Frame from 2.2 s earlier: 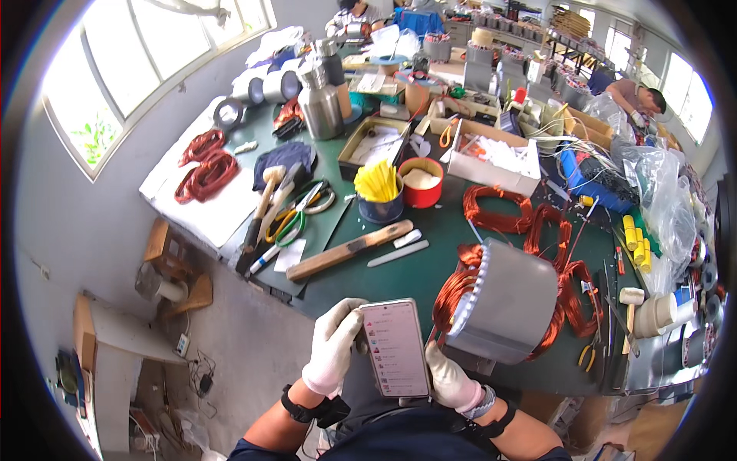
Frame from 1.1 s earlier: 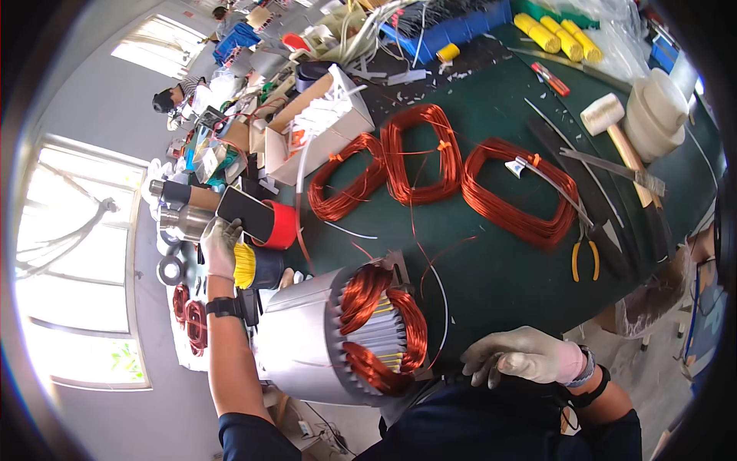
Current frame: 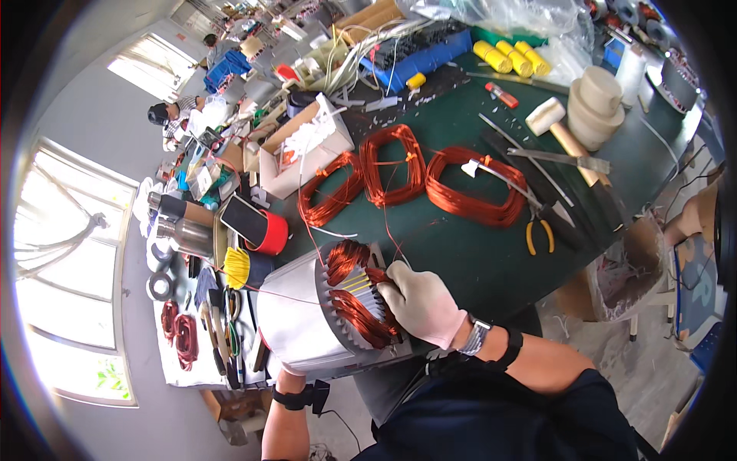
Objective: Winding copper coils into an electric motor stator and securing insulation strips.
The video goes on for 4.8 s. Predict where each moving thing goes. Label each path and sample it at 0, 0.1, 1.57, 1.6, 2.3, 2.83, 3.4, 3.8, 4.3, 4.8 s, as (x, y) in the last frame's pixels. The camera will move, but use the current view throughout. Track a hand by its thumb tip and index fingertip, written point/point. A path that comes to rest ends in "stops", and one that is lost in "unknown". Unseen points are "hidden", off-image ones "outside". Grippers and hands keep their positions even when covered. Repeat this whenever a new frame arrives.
black-handled metal pressing tool: hidden hidden (437, 283) (436, 280) (432, 278) (407, 292) (378, 291) (394, 282) (422, 271) (435, 286)
left hand: (287, 294)/(277, 281) (289, 290)/(279, 276) (240, 313)/(250, 300) (241, 313)/(251, 300) (253, 324)/(249, 309) (242, 322)/(246, 308) stops
right hand: (383, 284)/(397, 285) (386, 281)/(399, 283) (491, 295)/(467, 274) (490, 293)/(463, 273) (492, 279)/(452, 271) (445, 303)/(458, 279) (401, 303)/(398, 289) (446, 278)/(417, 268) (475, 267)/(441, 265) (479, 282)/(470, 277)

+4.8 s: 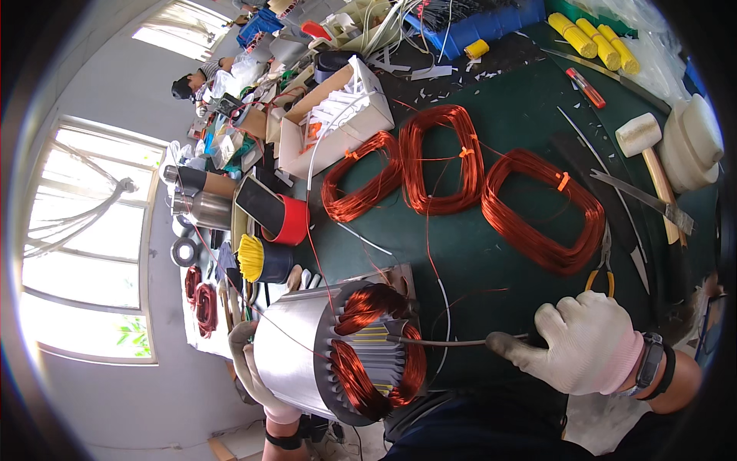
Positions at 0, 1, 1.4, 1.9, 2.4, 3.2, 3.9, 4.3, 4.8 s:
motor stator with copper windings: (334, 352) (366, 340) (362, 339) stops
black-handled metal pressing tool: (468, 342) (474, 321) hidden hidden hidden hidden hidden hidden (544, 274)
yellow insulation strip: hidden hidden hidden hidden hidden (283, 313) (306, 332) (310, 330) (337, 316)
left hand: (248, 345)/(255, 327) (330, 358)/(322, 335) (355, 369)/(349, 346) (353, 370)/(345, 343) (305, 338)/(293, 317) (269, 320)/(265, 317) (309, 337)/(308, 334) (313, 335)/(311, 331) (327, 321)/(324, 316)
right hand: (519, 347)/(510, 340) (510, 331)/(489, 307) (553, 312)/(563, 295) (568, 322)/(572, 249) (499, 345)/(492, 314) (509, 358)/(504, 325) (557, 323)/(566, 294) (569, 325)/(579, 291) (517, 324)/(524, 305)

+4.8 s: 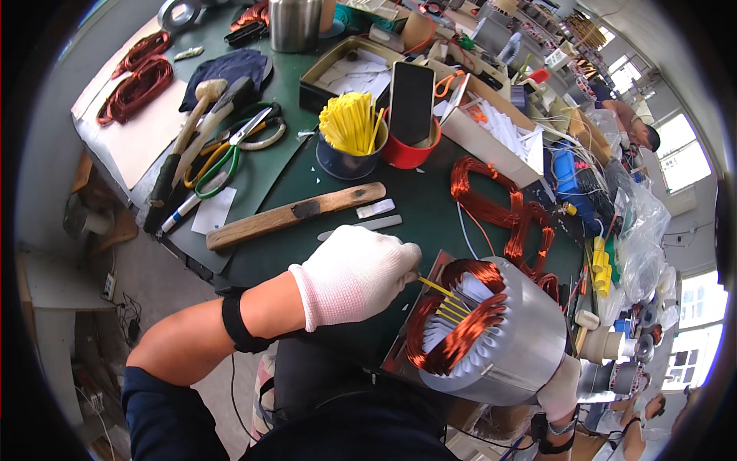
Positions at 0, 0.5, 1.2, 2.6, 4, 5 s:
motor stator with copper windings: (489, 331) (489, 331) (489, 331) (489, 331) (443, 306) (431, 307)
black-handled metal pressing tool: (565, 346) (532, 351) (531, 356) (653, 277) (637, 274) (505, 356)
flat gray plastic stick: (371, 225) (371, 225) (371, 225) (418, 281) (372, 243) hidden
yellow insulation strip: (436, 287) (424, 279) hidden (451, 296) hidden hidden
left hand: (405, 279)/(399, 271) (414, 273)/(408, 269) (412, 276)/(404, 268) (380, 287)/(389, 274) (376, 299)/(375, 259) (346, 250)/(344, 208)
right hand: (529, 363)/(534, 355) (522, 357)/(535, 358) (528, 365)/(540, 365) (622, 316)/(593, 303) (615, 308)/(597, 297) (518, 369)/(513, 375)

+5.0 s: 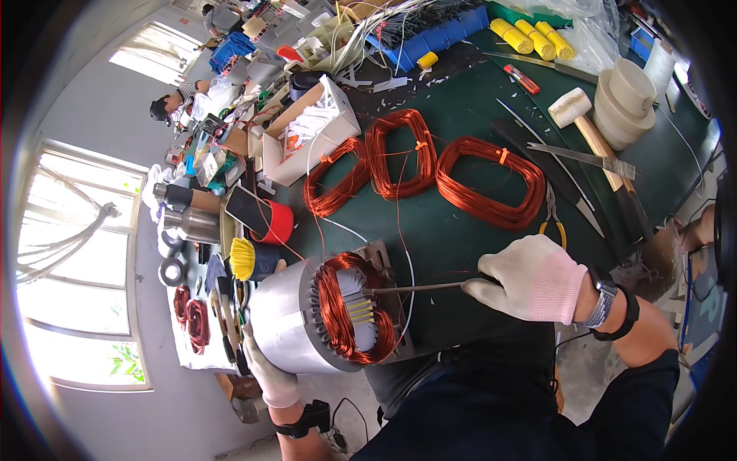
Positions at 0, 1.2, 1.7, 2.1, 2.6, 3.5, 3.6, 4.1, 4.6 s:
black-handled metal pressing tool: (443, 286) (384, 293) (403, 286) (424, 277) (444, 293) (423, 296) (419, 294) (444, 296) (426, 291)
left hand: (246, 330)/(250, 309) (241, 331)/(248, 307) (268, 324)/(252, 302) (264, 332)/(254, 308) (248, 340)/(256, 313) (265, 345)/(262, 315) (266, 344)/(258, 317) (288, 349)/(251, 328) (279, 349)/(253, 326)
right hand: (471, 287)/(503, 283) (414, 288)/(424, 279) (428, 286)/(454, 269) (453, 277)/(488, 259) (478, 296)/(506, 279) (454, 305)/(485, 285) (450, 302)/(484, 282) (477, 305)/(508, 285) (451, 305)/(483, 282)

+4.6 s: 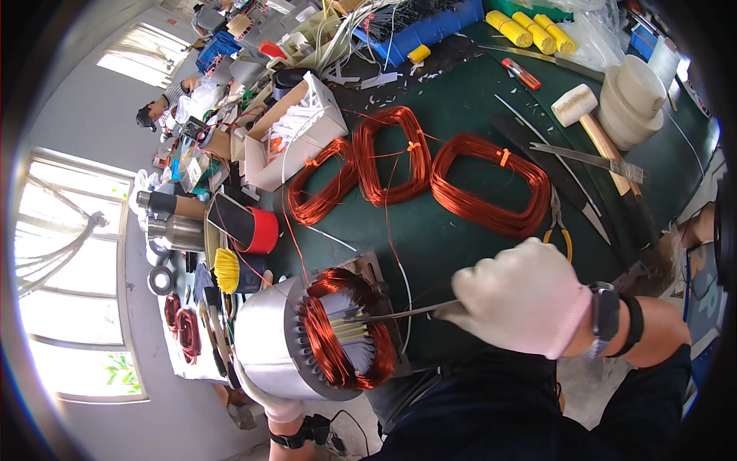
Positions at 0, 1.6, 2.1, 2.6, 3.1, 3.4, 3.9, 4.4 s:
motor stator with copper windings: (311, 335) (424, 274) (312, 331) (310, 340) (312, 327) (321, 319) stops
left hand: (269, 366)/(241, 342) (349, 386)/(324, 344) (319, 363)/(309, 329) (299, 366)/(298, 335) (379, 363)/(346, 347) (383, 357)/(355, 357) (300, 343)/(293, 336) (244, 282)/(242, 281)
right hand: (450, 321)/(485, 296) (500, 287)/(492, 229) (461, 339)/(460, 316) (503, 302)/(510, 298) (497, 284)/(513, 285) (503, 282)/(518, 282) (523, 271)/(532, 271) (518, 274)/(528, 276)

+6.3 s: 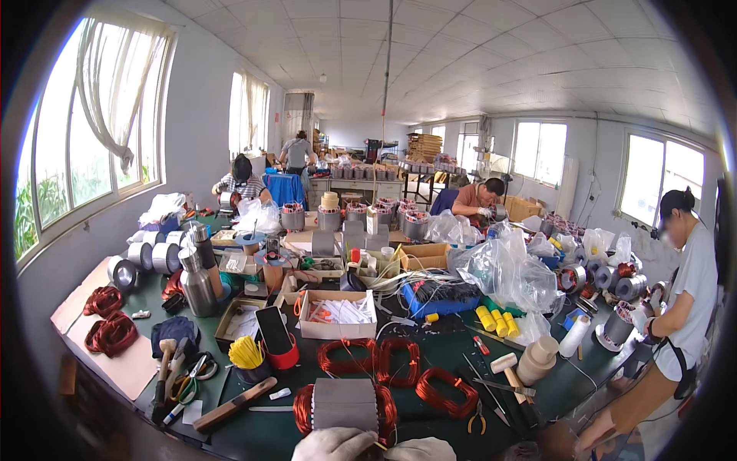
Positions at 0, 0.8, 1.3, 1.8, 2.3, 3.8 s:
black-handled metal pressing tool: hidden hidden hidden hidden (419, 414) (419, 323)
flat gray plastic stick: (271, 408) (271, 408) (271, 408) (276, 411) (281, 414) (309, 415)
yellow insulation strip: (379, 445) (289, 417) (300, 412) (310, 412) hidden (317, 411)
left hand: outside/(372, 439) (278, 425)/(275, 426) (292, 416)/(289, 417) (290, 413)/(289, 415) (291, 412)/(284, 414) (294, 423)/(295, 416)
right hand: (391, 460)/(384, 452) (457, 418)/(449, 389) (467, 414)/(458, 386) (437, 413)/(434, 401) (420, 416)/(440, 411) (408, 345)/(406, 355)

